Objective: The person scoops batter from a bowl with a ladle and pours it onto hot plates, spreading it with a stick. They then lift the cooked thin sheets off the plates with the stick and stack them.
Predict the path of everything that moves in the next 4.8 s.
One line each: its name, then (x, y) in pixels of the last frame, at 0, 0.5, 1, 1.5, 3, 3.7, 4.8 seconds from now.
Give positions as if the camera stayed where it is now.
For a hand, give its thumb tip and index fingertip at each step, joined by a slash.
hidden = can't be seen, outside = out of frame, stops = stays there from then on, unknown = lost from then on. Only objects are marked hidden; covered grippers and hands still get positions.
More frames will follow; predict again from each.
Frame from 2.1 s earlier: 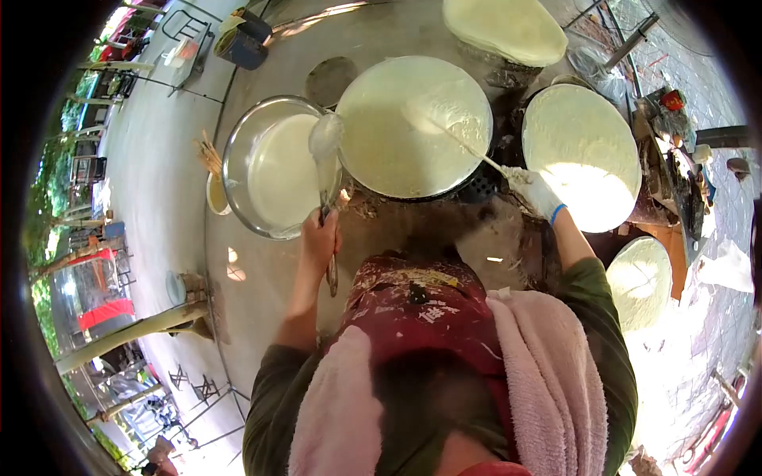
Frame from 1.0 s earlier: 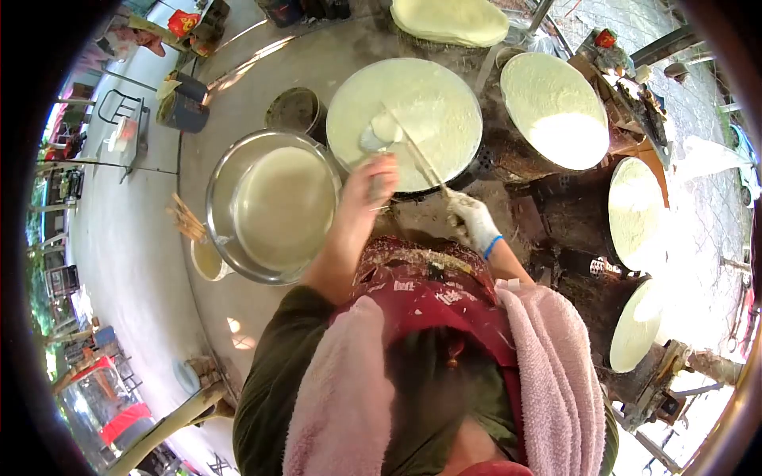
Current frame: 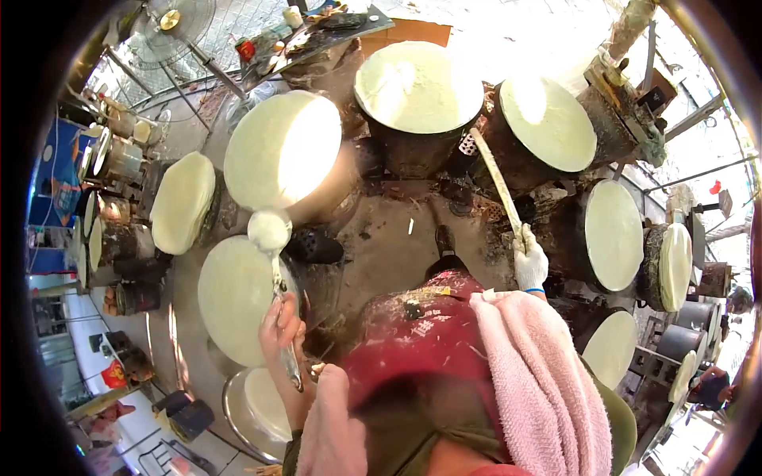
metal ladle: (279, 286) (371, 140) (334, 113) (315, 108) (249, 312) (276, 414) (299, 438)
flat wooden spreading stick: (499, 184) (510, 128) (507, 115) (501, 121) (288, 11) (99, 154) (187, 297)
thin round pale sheet: (419, 87) (419, 87) (419, 87) (419, 87) (356, 59) (174, 135) (183, 203)
left hand: (273, 301)/(290, 294) (356, 164)/(383, 147) (323, 129)/(343, 121) (302, 123)/(321, 113) (260, 334)/(262, 317) (289, 420)/(287, 410) (306, 437)/(312, 431)
right hand: (518, 241)/(527, 225) (533, 171)/(538, 159) (530, 159)/(535, 149) (522, 162)/(529, 148) (331, 21)/(326, 17) (123, 125)/(121, 127) (215, 267)/(200, 263)

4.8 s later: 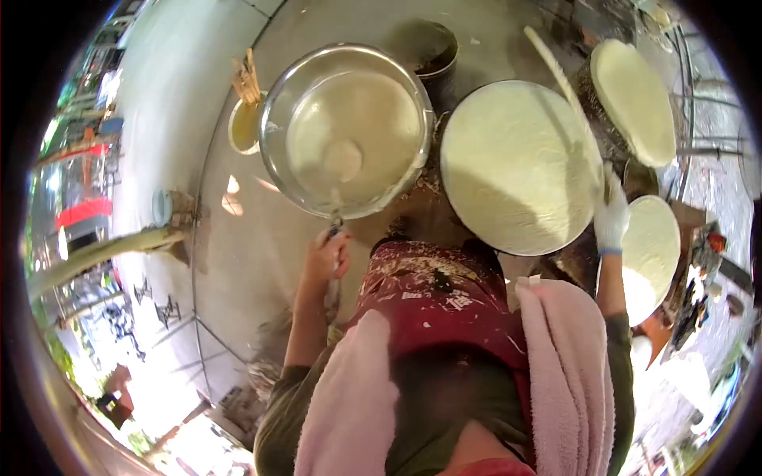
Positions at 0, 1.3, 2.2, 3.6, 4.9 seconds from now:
metal ladle: (337, 217) (284, 272) (519, 356) (649, 364) (626, 365)
flat wooden spreading stick: (571, 101) (360, 294) (529, 393) (608, 397) (617, 386)
left hand: (344, 236)/(349, 240) (272, 274)/(284, 285) (506, 343)/(501, 363) (639, 368)/(636, 363) (614, 374)/(609, 375)
right hand: (598, 186)/(609, 164) (379, 362)/(385, 349) (478, 410)/(488, 407) (595, 401)/(594, 395) (595, 409)/(595, 404)

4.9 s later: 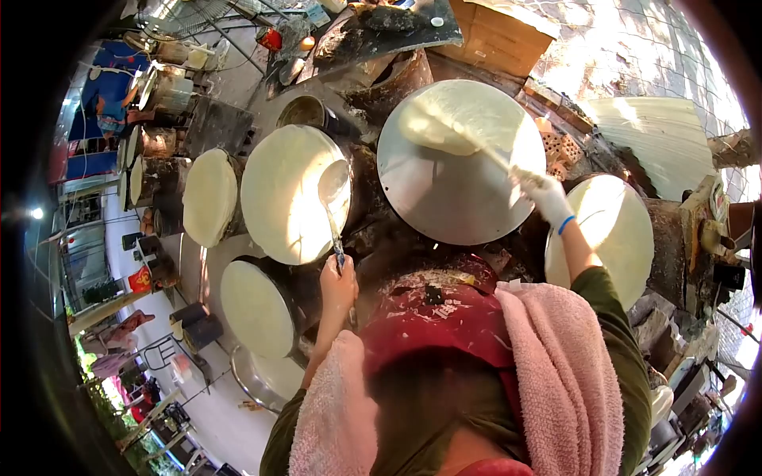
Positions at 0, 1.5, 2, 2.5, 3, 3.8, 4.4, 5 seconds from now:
metal ladle: (336, 238) (374, 233) (310, 218) (287, 254) (330, 267) (351, 269) (416, 229) (445, 195)
flat wooden spreading stick: (479, 145) (459, 190) (388, 179) (419, 204) (429, 224) (511, 117) (544, 189) (511, 213)
left hand: (350, 257)/(350, 265) (370, 259)/(362, 259) (318, 254)/(321, 249) (297, 276)/(300, 277) (343, 286)/(345, 288) (365, 294)/(365, 296) (427, 241)/(423, 246) (447, 206)/(447, 208)
right hand: (522, 183)/(518, 178) (518, 211)/(510, 203) (394, 226)/(388, 231) (416, 244)/(424, 247) (466, 269)/(470, 269) (531, 165)/(538, 161) (541, 247)/(536, 240) (495, 268)/(495, 261)

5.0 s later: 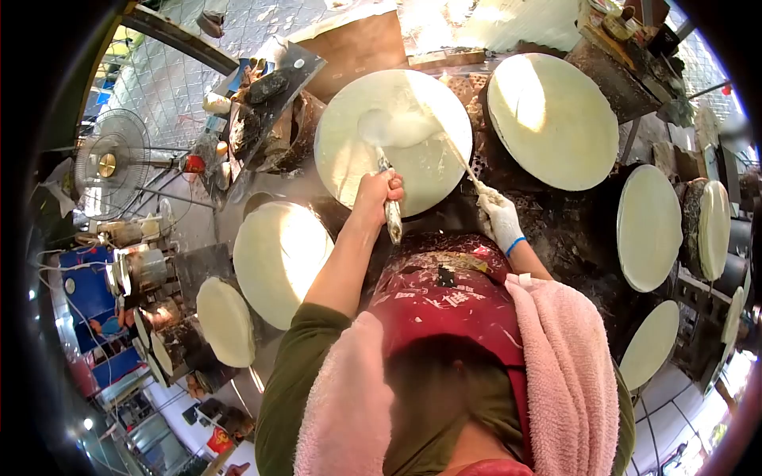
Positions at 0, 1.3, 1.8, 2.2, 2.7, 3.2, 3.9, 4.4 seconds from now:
metal ladle: (385, 167) (484, 183) (541, 147) (509, 115) (605, 135) (646, 163) (614, 126) (542, 35)
flat wooden spreading stick: (452, 145) (623, 211) (610, 96) (635, 70) hidden (724, 189) (686, 177) (592, 125)
thin round pale sheet: (552, 121) (552, 121) (552, 121) (578, 107) (701, 231) (726, 231) (714, 228) (714, 228)
left hand: (393, 174)/(394, 175) (460, 192)/(481, 201) (523, 173)/(550, 171) (501, 128)/(516, 140) (594, 135)/(606, 152) (638, 163)/(648, 175) (619, 135)/(609, 139) (551, 66)/(543, 59)
right hand: (478, 198)/(474, 193) (616, 260)/(629, 253) (616, 134)/(625, 120) (634, 115)/(639, 100) (743, 235)/(744, 220) (732, 231)/(732, 224) (681, 226)/(684, 220) (590, 165)/(586, 166)

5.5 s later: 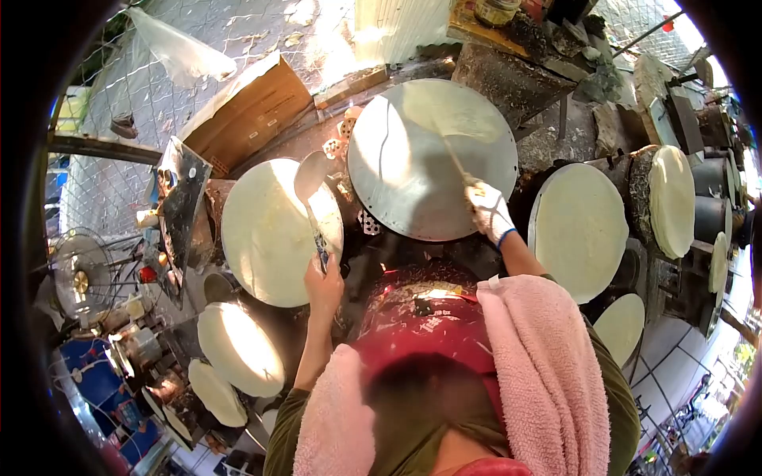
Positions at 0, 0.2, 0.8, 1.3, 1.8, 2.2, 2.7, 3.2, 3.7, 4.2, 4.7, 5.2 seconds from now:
metal ladle: (318, 232) (322, 239) (333, 261) (337, 205) (390, 265) (291, 256) (276, 300) (308, 309) (346, 320) (340, 331) (361, 298) (395, 233)
flat wooden spreading stick: (454, 155) (472, 149) (440, 166) (467, 156) (472, 211) (361, 183) (408, 210) (477, 200) (489, 161) (474, 97) (484, 187) (492, 182)
left hand: (333, 256)/(335, 260) (338, 262)/(340, 267) (348, 279)/(348, 283) (344, 222)/(337, 226) (387, 297)/(379, 297) (309, 285)/(310, 281) (293, 318)/(296, 318) (327, 323)/(331, 325) (366, 333)/(369, 334) (366, 345)/(367, 346) (381, 314)/(383, 315) (407, 246)/(406, 254)
right hand: (469, 190)/(467, 186) (494, 173)/(490, 167) (484, 183)/(474, 178) (496, 168)/(487, 162) (511, 231)/(500, 220) (379, 231)/(379, 232) (419, 246)/(432, 247) (485, 238)/(489, 243) (506, 219)/(508, 218) (509, 132)/(519, 130) (505, 241)/(500, 239) (513, 227)/(507, 223)

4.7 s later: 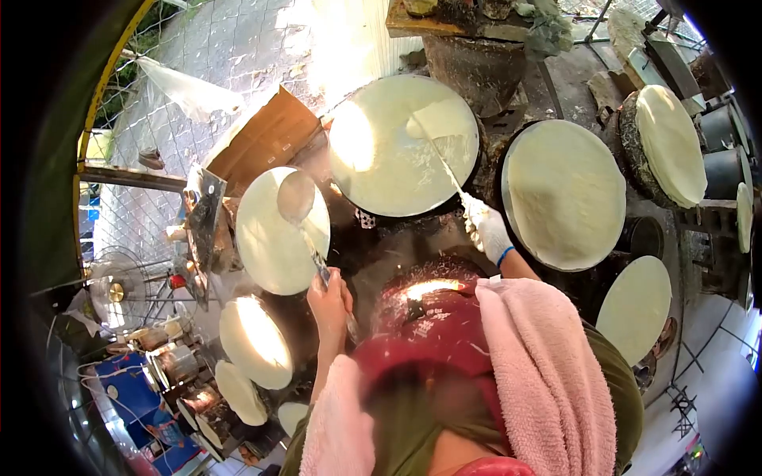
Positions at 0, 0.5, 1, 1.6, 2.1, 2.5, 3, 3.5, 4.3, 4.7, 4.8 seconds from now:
metal ladle: (316, 256) (342, 199) (371, 187) (325, 208) (409, 226) (412, 224) (375, 212) (401, 333) outside (390, 461) (391, 463)
flat wooden spreading stick: (441, 157) (443, 149) (426, 179) (417, 217) (632, 240) (652, 183) hidden (635, 117) (409, 346) (410, 427) (409, 429)
thin round pale sheet: (566, 194) (566, 194) (566, 194) (566, 194) (566, 194) (572, 198) (711, 167) (696, 154) (626, 375) hidden hidden
left hand: (334, 271)/(337, 273) (355, 210)/(356, 217) (380, 194)/(381, 194) (322, 206)/(337, 211) (388, 234)/(413, 239) (388, 240)/(415, 238) (364, 224)/(381, 221) (388, 353)/(405, 340) outside (402, 465)/(405, 464) (400, 466)/(405, 466)
right hand: (474, 206)/(469, 205) (475, 188)/(470, 186) (450, 224)/(447, 222) (437, 256)/(437, 249) (595, 267)/(601, 264) (618, 226)/(622, 223) unknown

